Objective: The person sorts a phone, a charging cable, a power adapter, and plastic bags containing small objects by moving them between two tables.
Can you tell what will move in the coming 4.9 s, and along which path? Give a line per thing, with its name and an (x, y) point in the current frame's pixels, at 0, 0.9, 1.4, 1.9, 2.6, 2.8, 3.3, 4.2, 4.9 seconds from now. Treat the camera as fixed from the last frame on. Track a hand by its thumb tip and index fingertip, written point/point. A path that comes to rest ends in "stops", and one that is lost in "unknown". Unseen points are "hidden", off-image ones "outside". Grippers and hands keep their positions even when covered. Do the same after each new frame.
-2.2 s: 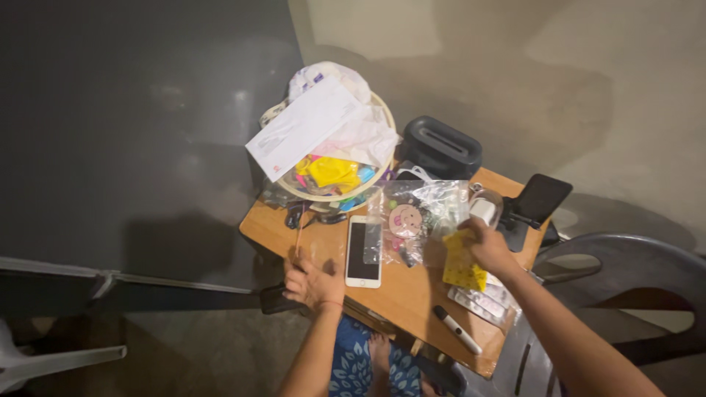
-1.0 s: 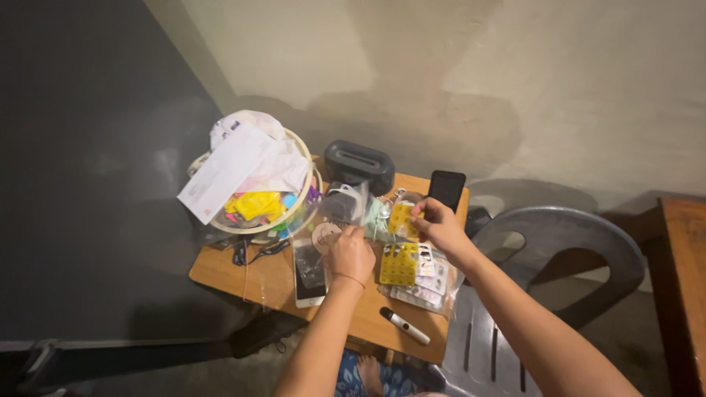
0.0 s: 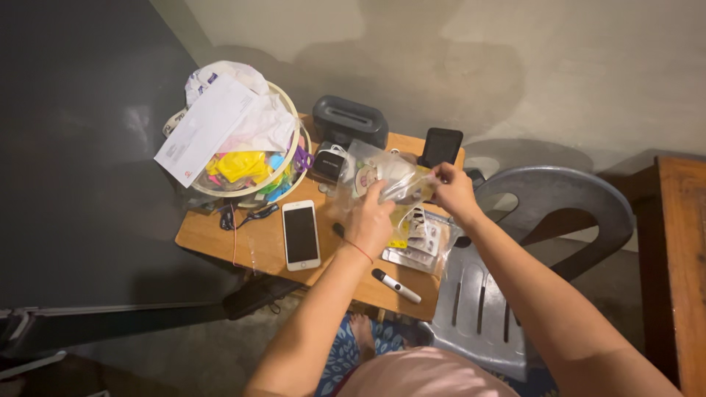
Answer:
clear zip bag with cartoon face: (381, 185) (369, 185) (418, 174) (428, 193) (433, 189) (421, 184) (343, 168) (349, 162) (370, 176)
small yellow blister pack: (417, 187) hidden hidden hidden hidden (364, 198) (314, 211) (320, 203) (334, 208)
large yellow blister pack: (399, 233) (399, 233) (399, 233) (399, 233) (399, 233) (399, 233) (399, 233) (436, 154) (449, 152)
left hand: (386, 210)/(393, 206) (399, 218)/(402, 180) (442, 227)/(464, 189) (374, 168)/(349, 144) (371, 188)/(376, 178) (363, 187)/(361, 180) (303, 204)/(303, 194) (311, 199)/(313, 185) (321, 198)/(324, 181)
right hand: (428, 178)/(429, 179) (410, 191)/(402, 183) (409, 182)/(396, 180) (412, 183)/(392, 189) (404, 174)/(387, 191) (397, 166)/(379, 175) (411, 179)/(414, 189) (458, 164)/(461, 163) (471, 158)/(475, 159)

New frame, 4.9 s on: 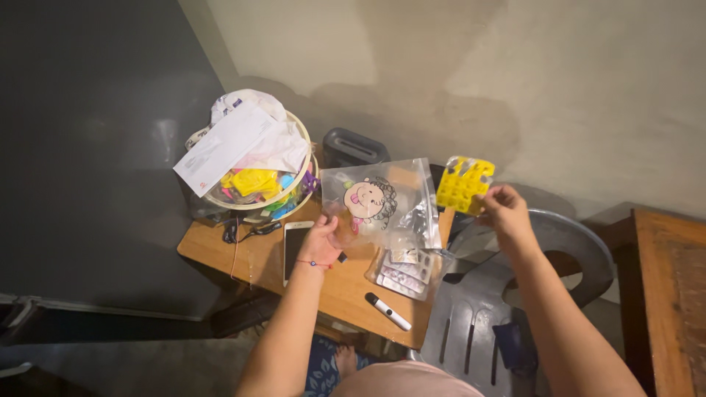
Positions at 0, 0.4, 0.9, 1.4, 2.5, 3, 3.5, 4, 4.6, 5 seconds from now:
clear zip bag with cartoon face: (382, 204) (390, 197) (400, 205) (412, 211) (444, 204) (443, 210) (437, 217) (374, 196) (373, 199) (384, 211)
small yellow blister pack: (346, 229) (356, 227) (368, 233) (377, 233) (391, 218) hidden hidden hidden hidden hidden
large yellow blister pack: (464, 184) (460, 188) (463, 203) (454, 216) (439, 212) (402, 227) (394, 231) (346, 227) stops
silver blister pack: (404, 253) (404, 253) (404, 253) (404, 253) (404, 253) (404, 253) (404, 253) (404, 253) (428, 242) (450, 186)
left hand: (336, 218)/(339, 203) (348, 213)/(351, 200) (368, 219)/(364, 209) (372, 222)/(375, 207) (385, 204)/(395, 203) (391, 211)/(397, 205) (397, 228)/(401, 214) (343, 222)/(347, 212) (346, 226)/(350, 215) (355, 232)/(358, 217)
right hand: (482, 194)/(486, 195) (473, 204)/(479, 202) (475, 209)/(471, 209) (471, 214)/(458, 205) (456, 213)/(451, 215) (427, 224)/(420, 222) (424, 214)/(415, 220) (441, 224)/(436, 234) (438, 230)/(440, 227) (459, 188)/(468, 179)

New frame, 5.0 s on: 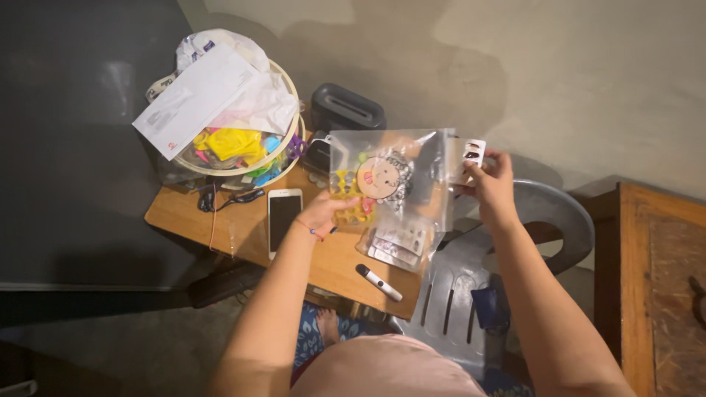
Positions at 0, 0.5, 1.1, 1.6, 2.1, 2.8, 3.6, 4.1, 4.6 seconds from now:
clear zip bag with cartoon face: (389, 180) (410, 179) (435, 195) (442, 198) (452, 209) (412, 167) (438, 173) (433, 183) (442, 182)
large yellow blister pack: (351, 198) (369, 192) (386, 209) (389, 208) (404, 195) (379, 190) hidden hidden hidden
silver blister pack: (466, 160) (446, 183) (447, 205) (440, 207) (422, 222) (382, 204) hidden hidden hidden
left hand: (357, 200)/(362, 184) (376, 193)/(382, 182) (389, 188)/(398, 188) (399, 198)/(407, 186) (412, 206)/(418, 193) (387, 186)/(387, 171) (399, 162)/(384, 124) (434, 148)/(433, 143) (459, 143)/(458, 139)
right hand: (470, 163)/(480, 155) (458, 183)/(447, 178) (458, 197)/(451, 198) (460, 204)/(447, 204) (439, 209)/(426, 205) (517, 157)/(503, 156) (471, 173)/(475, 167) (473, 174)/(477, 166) (461, 154)/(463, 147)

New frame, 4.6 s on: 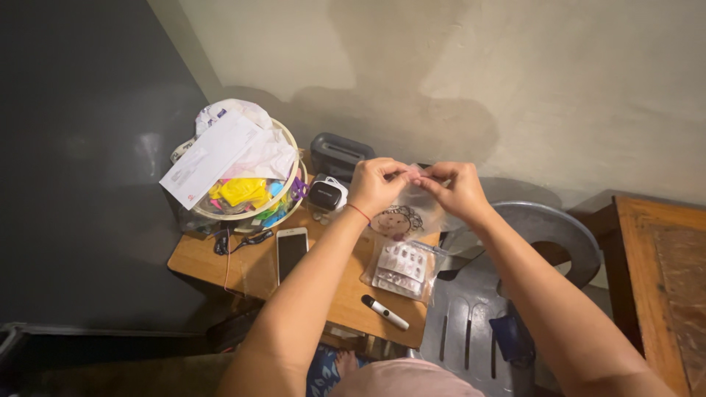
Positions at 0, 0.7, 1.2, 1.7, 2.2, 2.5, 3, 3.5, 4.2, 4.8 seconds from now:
clear zip bag with cartoon face: (406, 210) (410, 201) (417, 210) (413, 204) (407, 211) (406, 207) (400, 202) (425, 184) (412, 179) (411, 181)
silver blister pack: hidden hidden hidden hidden hidden hidden hidden (433, 230) (415, 233) (410, 232)
left hand: (412, 172)/(412, 169) (411, 166)/(407, 164) (426, 180)/(422, 175) (410, 176)/(404, 173) (408, 189)/(401, 187) (401, 188)/(395, 187) (392, 181)/(386, 180) (385, 157)/(339, 102) (386, 187)/(383, 186) (381, 192)/(381, 189)
right hand: (418, 181)/(419, 175) (430, 185)/(429, 184) (431, 188)/(432, 184) (440, 189)/(439, 183) (434, 190)/(435, 183) (433, 187)/(433, 182) (440, 176)/(439, 179) (443, 186)/(438, 190) (412, 191)/(416, 182) (418, 185)/(415, 187)

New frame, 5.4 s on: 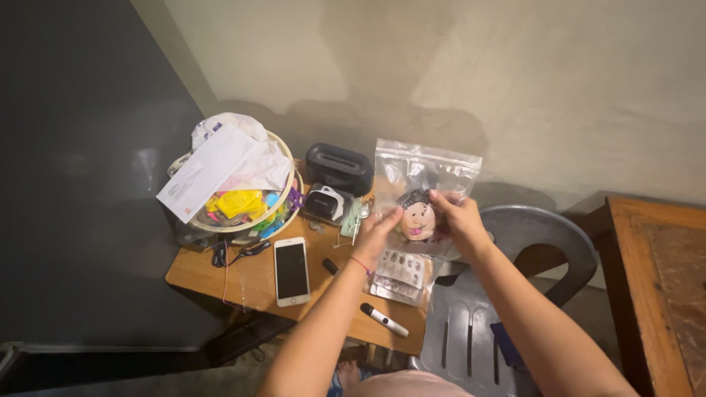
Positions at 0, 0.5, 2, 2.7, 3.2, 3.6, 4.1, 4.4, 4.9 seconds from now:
clear zip bag with cartoon face: (424, 198) (411, 219) (517, 287) (591, 310) (628, 322) (616, 324) (613, 322) (628, 281) (539, 260)
left hand: (393, 210)/(400, 211) (399, 217)/(391, 217) (507, 254)/(499, 266) (565, 295)/(562, 301) (569, 323)/(563, 323) (541, 313)/(532, 310) (572, 292)/(564, 288) (612, 290)/(606, 286) (549, 242)/(538, 247)
right hand: (433, 193)/(429, 202) (442, 206)/(449, 198) (536, 250)/(535, 252) (601, 316)/(614, 298) (603, 317)/(623, 299) (610, 329)/(630, 304) (677, 350)/(697, 357) (636, 274)/(629, 282) (552, 249)/(542, 248)

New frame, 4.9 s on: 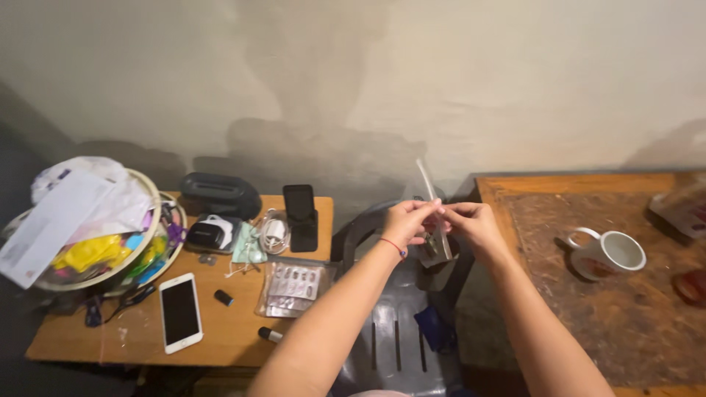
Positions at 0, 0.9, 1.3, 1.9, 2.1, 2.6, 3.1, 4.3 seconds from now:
clear zip bag with cartoon face: (435, 221) (404, 217) (407, 226) (422, 217) (429, 229) (422, 187) (426, 195) (409, 214)
left hand: (436, 202)/(433, 210) (406, 202)/(401, 204) (408, 206)/(408, 212) (412, 205)/(380, 178) (397, 228)/(392, 187) (394, 197)/(393, 196) (396, 204)/(392, 204) (387, 188)/(389, 192)
right hand: (443, 209)/(438, 211) (409, 212)/(414, 207) (417, 211)/(415, 216) (435, 196)/(433, 201) (450, 204)/(448, 209) (428, 210)/(429, 190) (452, 196)/(441, 202) (444, 196)/(440, 193)

